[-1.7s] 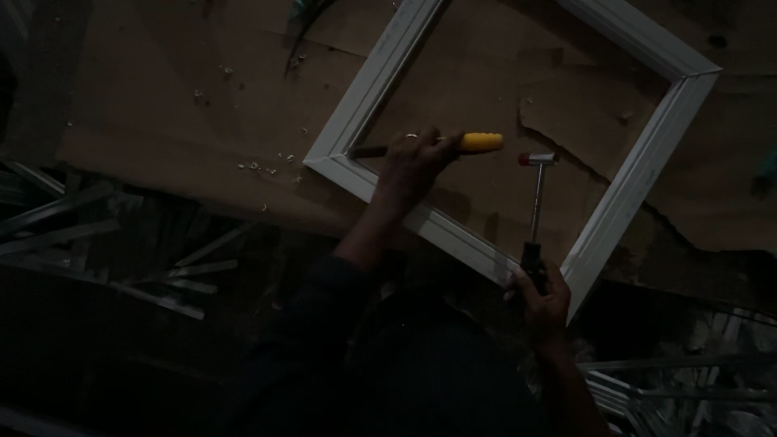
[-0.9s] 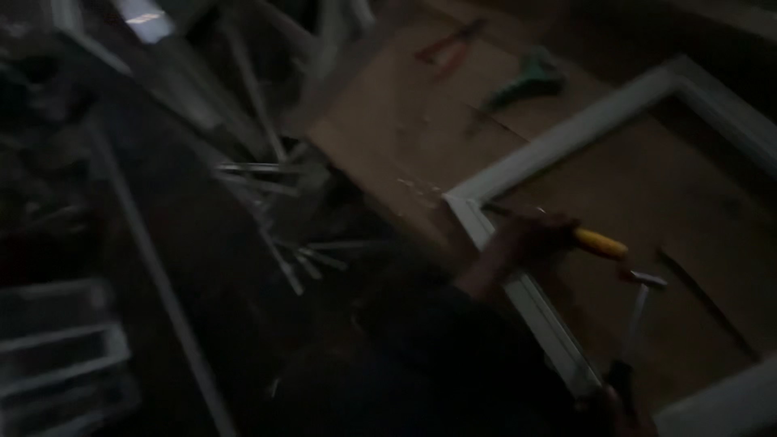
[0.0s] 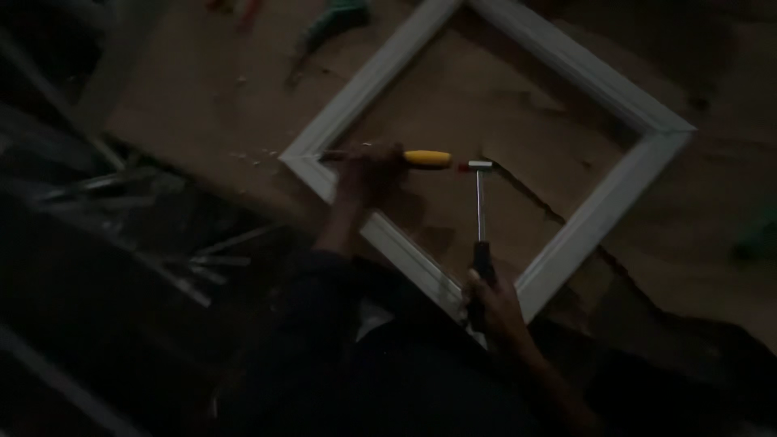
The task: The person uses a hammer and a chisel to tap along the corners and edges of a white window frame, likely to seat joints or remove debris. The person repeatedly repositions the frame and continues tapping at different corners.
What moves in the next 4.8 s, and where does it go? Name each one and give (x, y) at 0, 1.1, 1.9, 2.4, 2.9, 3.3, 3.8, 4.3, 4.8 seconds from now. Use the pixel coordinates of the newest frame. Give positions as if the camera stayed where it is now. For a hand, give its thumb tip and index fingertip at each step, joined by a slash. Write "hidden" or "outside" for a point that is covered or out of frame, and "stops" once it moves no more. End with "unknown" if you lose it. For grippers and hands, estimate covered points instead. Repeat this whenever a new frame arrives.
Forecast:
yellow-handled chisel: (386, 157) (382, 155) (382, 152) (387, 158) (385, 159) (387, 156) (386, 157) (388, 161) (436, 288)
small red-tipped hammer with black grip: (481, 237) (496, 236) (478, 223) (506, 230) (552, 252) (511, 255) (479, 232) (507, 235) (589, 176)
left hand: (404, 173)/(397, 161) (404, 168)/(393, 156) (403, 168)/(394, 154) (407, 169)/(401, 157) (408, 164)/(399, 153) (410, 163)/(396, 152) (405, 167)/(393, 158) (405, 170)/(397, 160) (454, 295)/(466, 278)
right hand: (470, 274)/(468, 287) (468, 263)/(457, 273) (464, 264)/(456, 277) (467, 282)/(484, 266) (509, 296)/(519, 290) (485, 299)/(489, 296) (461, 276)/(464, 281) (480, 272)/(482, 280) (565, 222)/(583, 202)

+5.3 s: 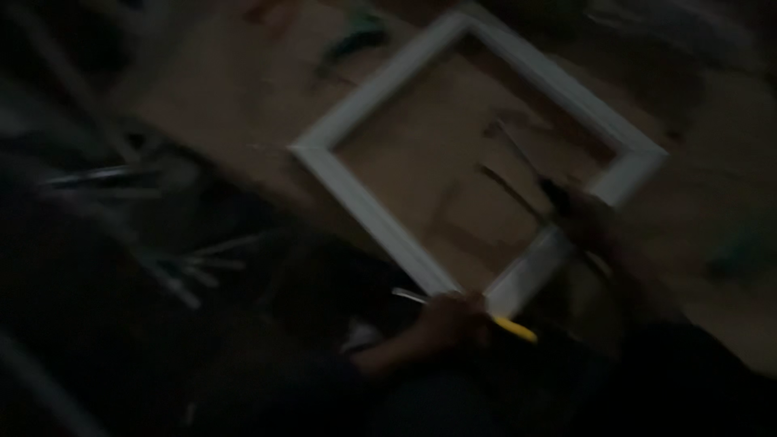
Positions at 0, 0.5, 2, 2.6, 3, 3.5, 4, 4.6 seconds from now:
white window frame: (478, 160) (474, 174) (522, 172) stops
yellow-handled chisel: (467, 314) (403, 325) (388, 209) (433, 175) (433, 175) (429, 168) stops
small red-tipped hammer with black grip: (543, 180) (545, 195) (501, 254) (509, 263) (506, 261) (497, 253) (542, 240) (510, 244)
left hand: (485, 336)/(482, 316) (412, 346)/(411, 323) (398, 216)/(401, 197) (436, 184)/(448, 165) (437, 186)/(443, 167) (434, 178)/(440, 161) (433, 174)/(430, 157) (434, 173)/(429, 160)
right hand: (547, 206)/(537, 172) (547, 226)/(536, 197) (474, 296)/(481, 294) (476, 302)/(485, 296) (478, 303)/(489, 295) (472, 298)/(482, 292) (511, 271)/(514, 271) (487, 279)/(487, 284)

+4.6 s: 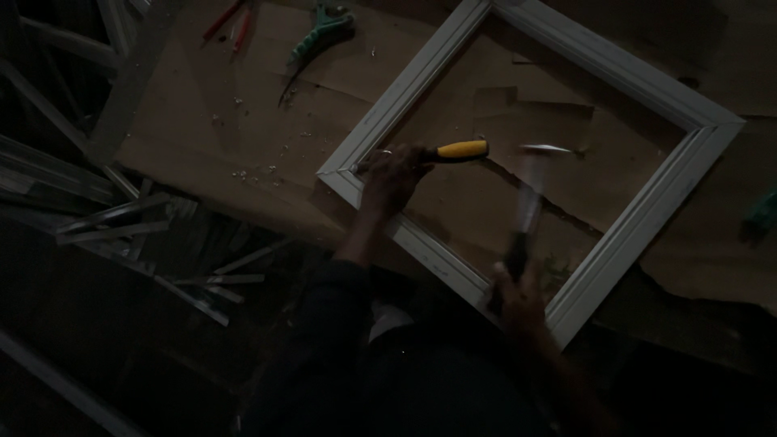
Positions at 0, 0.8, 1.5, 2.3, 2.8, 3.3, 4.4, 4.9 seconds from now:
yellow-handled chisel: (422, 157) (419, 163) (416, 161) (415, 158) (416, 159) (414, 160) (409, 167) (408, 167)
small red-tipped hammer with black grip: (522, 228) (511, 232) (520, 233) (523, 229) (510, 229) (504, 227) (502, 234) (508, 222)
left hand: (430, 167)/(424, 154) (422, 173)/(423, 154) (428, 170)/(425, 158) (428, 166)/(425, 145) (428, 168)/(423, 145) (425, 168)/(421, 153) (425, 173)/(419, 158) (417, 175)/(416, 163)
right hand: (502, 269)/(503, 272) (487, 269)/(486, 275) (494, 271)/(503, 265) (495, 269)/(496, 271) (492, 269)/(491, 269) (490, 266)/(484, 273) (487, 270)/(479, 279) (498, 254)/(496, 261)

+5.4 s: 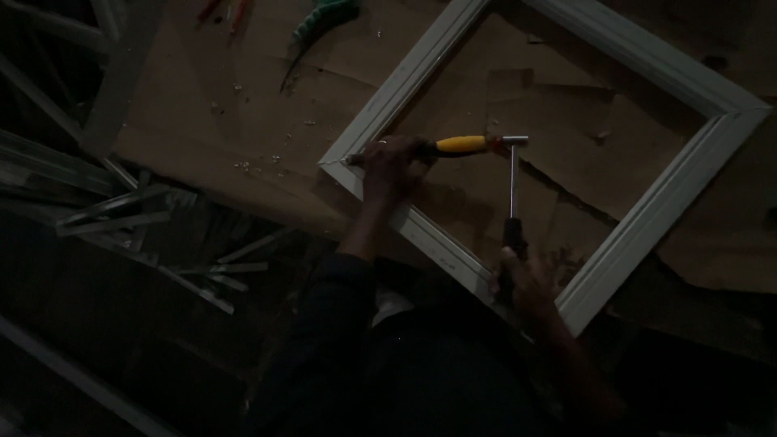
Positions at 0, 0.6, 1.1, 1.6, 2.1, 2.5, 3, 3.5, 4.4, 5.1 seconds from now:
yellow-handled chisel: (418, 151) (414, 152) (409, 150) (428, 156) (402, 137) (405, 138) (409, 140) (409, 140) (403, 143) (400, 139)
small red-tipped hammer with black grip: (512, 215) (531, 215) (514, 220) (529, 215) (516, 214) (521, 215) (522, 215) (522, 214) (496, 206) (494, 207)
left hand: (425, 164)/(423, 146) (430, 159)/(421, 147) (422, 153)/(417, 142) (439, 166)/(437, 149) (411, 144)/(412, 117) (417, 147)/(415, 121) (419, 147)/(410, 129) (420, 147)/(409, 129) (413, 149)/(406, 142) (411, 144)/(403, 131)
right hand: (508, 246)/(503, 259) (515, 246)/(511, 254) (502, 253)/(493, 267) (504, 256)/(493, 266) (495, 256)/(496, 243) (499, 257)/(496, 249) (500, 256)/(490, 266) (502, 257)/(501, 247) (491, 241)/(487, 252) (476, 244)/(477, 248)

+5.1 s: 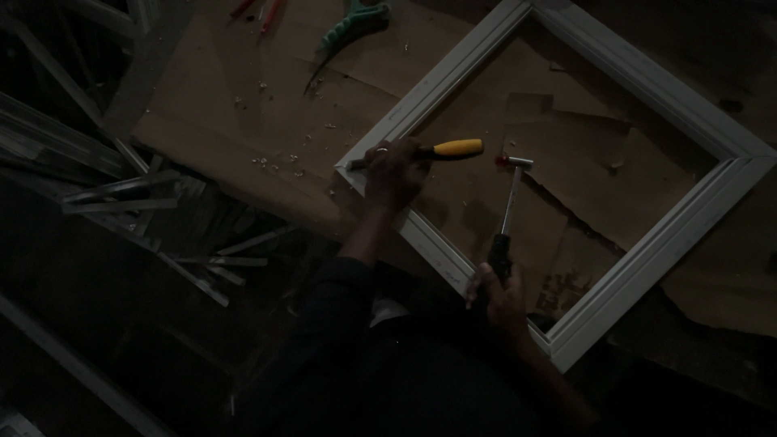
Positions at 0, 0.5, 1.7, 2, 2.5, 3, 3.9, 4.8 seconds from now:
yellow-handled chisel: (416, 154) (416, 155) (408, 153) (410, 153) (407, 152) (407, 150) (402, 148) (398, 150)
small red-tipped hammer with black grip: (504, 229) (533, 234) (523, 222) (502, 220) (511, 219) (505, 218) (489, 220) (502, 219)
left hand: (427, 160)/(420, 146) (437, 163)/(421, 150) (425, 160)/(414, 146) (431, 157)/(416, 144) (427, 159)/(415, 148) (426, 158)/(409, 145) (421, 154)/(408, 143) (418, 147)/(403, 136)
right hand: (483, 265)/(484, 268) (500, 263)/(494, 268) (493, 256)/(495, 254) (482, 255)/(483, 261) (488, 251)/(486, 260) (478, 255)/(477, 261) (476, 260)/(479, 270) (485, 255)/(487, 254)

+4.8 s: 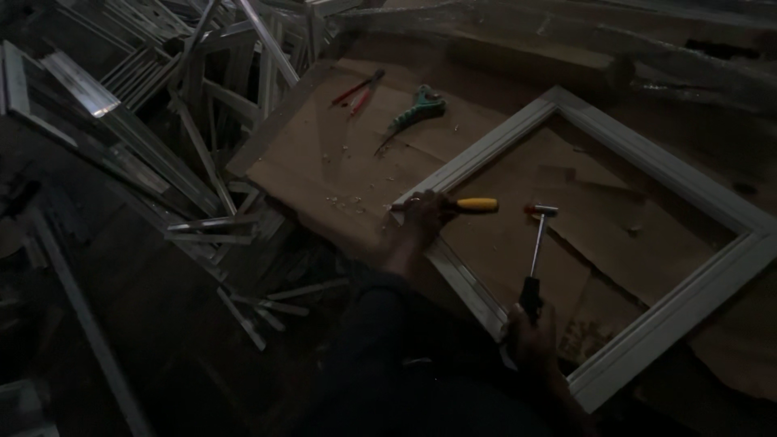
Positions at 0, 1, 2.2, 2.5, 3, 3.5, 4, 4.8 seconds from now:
white window frame: (580, 237) (580, 237) (580, 237) (580, 237) (580, 237) (580, 237) (531, 270) (507, 219)
yellow-handled chisel: (444, 205) (326, 200) (396, 212) (374, 211) (423, 275) (474, 379) (527, 414) (404, 380)
small red-tipped hammer with black grip: (533, 274) (589, 293) (605, 307) (596, 303) (621, 304) (763, 425) (726, 414) (601, 281)
left hand: (461, 204)/(450, 195) (343, 206)/(333, 205) (403, 220)/(397, 214) (385, 218)/(372, 217) (419, 279)/(420, 269) (479, 386)/(483, 376) outside/(533, 423) (433, 399)/(416, 392)
right hand: (516, 305)/(519, 307) (546, 319)/(569, 313) (554, 326)/(573, 329) (544, 323)/(566, 326) (553, 340)/(577, 331) outside/(703, 436) (656, 436)/(675, 429) (627, 315)/(630, 291)

